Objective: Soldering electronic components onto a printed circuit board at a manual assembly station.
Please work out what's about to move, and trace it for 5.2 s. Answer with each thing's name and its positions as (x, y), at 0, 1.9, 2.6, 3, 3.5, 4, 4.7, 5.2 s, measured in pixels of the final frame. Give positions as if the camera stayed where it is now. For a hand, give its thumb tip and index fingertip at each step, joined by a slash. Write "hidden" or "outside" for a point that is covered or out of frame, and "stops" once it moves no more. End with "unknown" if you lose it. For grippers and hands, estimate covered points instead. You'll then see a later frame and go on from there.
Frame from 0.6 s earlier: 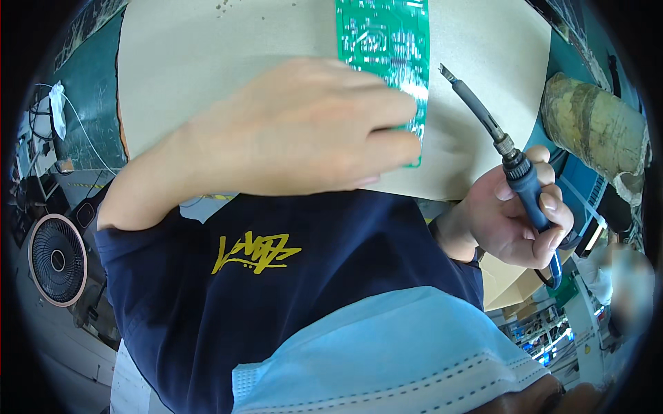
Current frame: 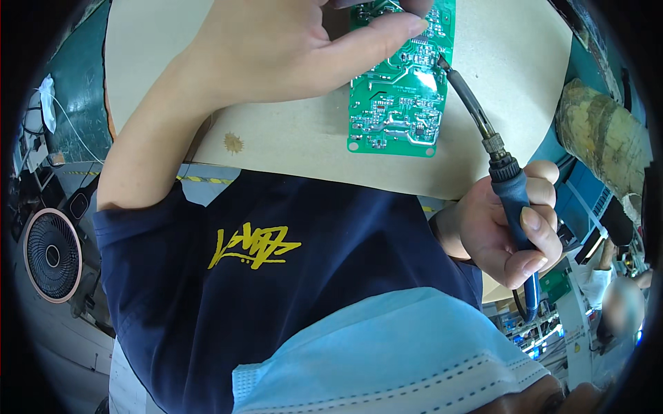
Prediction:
blue-handled soldering iron: (502, 168) (496, 164) (503, 169) (496, 167) (492, 165) (495, 168) (501, 171) (479, 172)
left hand: (397, 23)/(407, 15) (402, 41)/(411, 38) (397, 38)/(404, 38) (399, 38)/(406, 34) (394, 40)/(406, 36) (396, 40)/(404, 34) (394, 38)/(399, 36) (395, 41)/(400, 38)
right hand: (533, 275)/(531, 214) (526, 262)/(521, 208) (527, 266)/(525, 215) (520, 263)/(518, 214) (519, 261)/(514, 209) (520, 261)/(517, 212) (521, 270)/(519, 220) (490, 279)/(491, 224)

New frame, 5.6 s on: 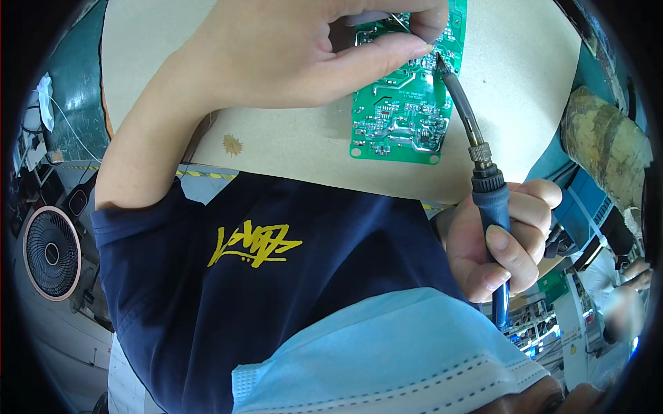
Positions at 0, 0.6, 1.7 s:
blue-handled soldering iron: (487, 178) (495, 181) (560, 89)
left hand: (404, 40)/(412, 37) (420, 43)/(428, 40) outside
right hand: (492, 295)/(494, 234) (506, 283)/(507, 234) (500, 220)/(539, 121)

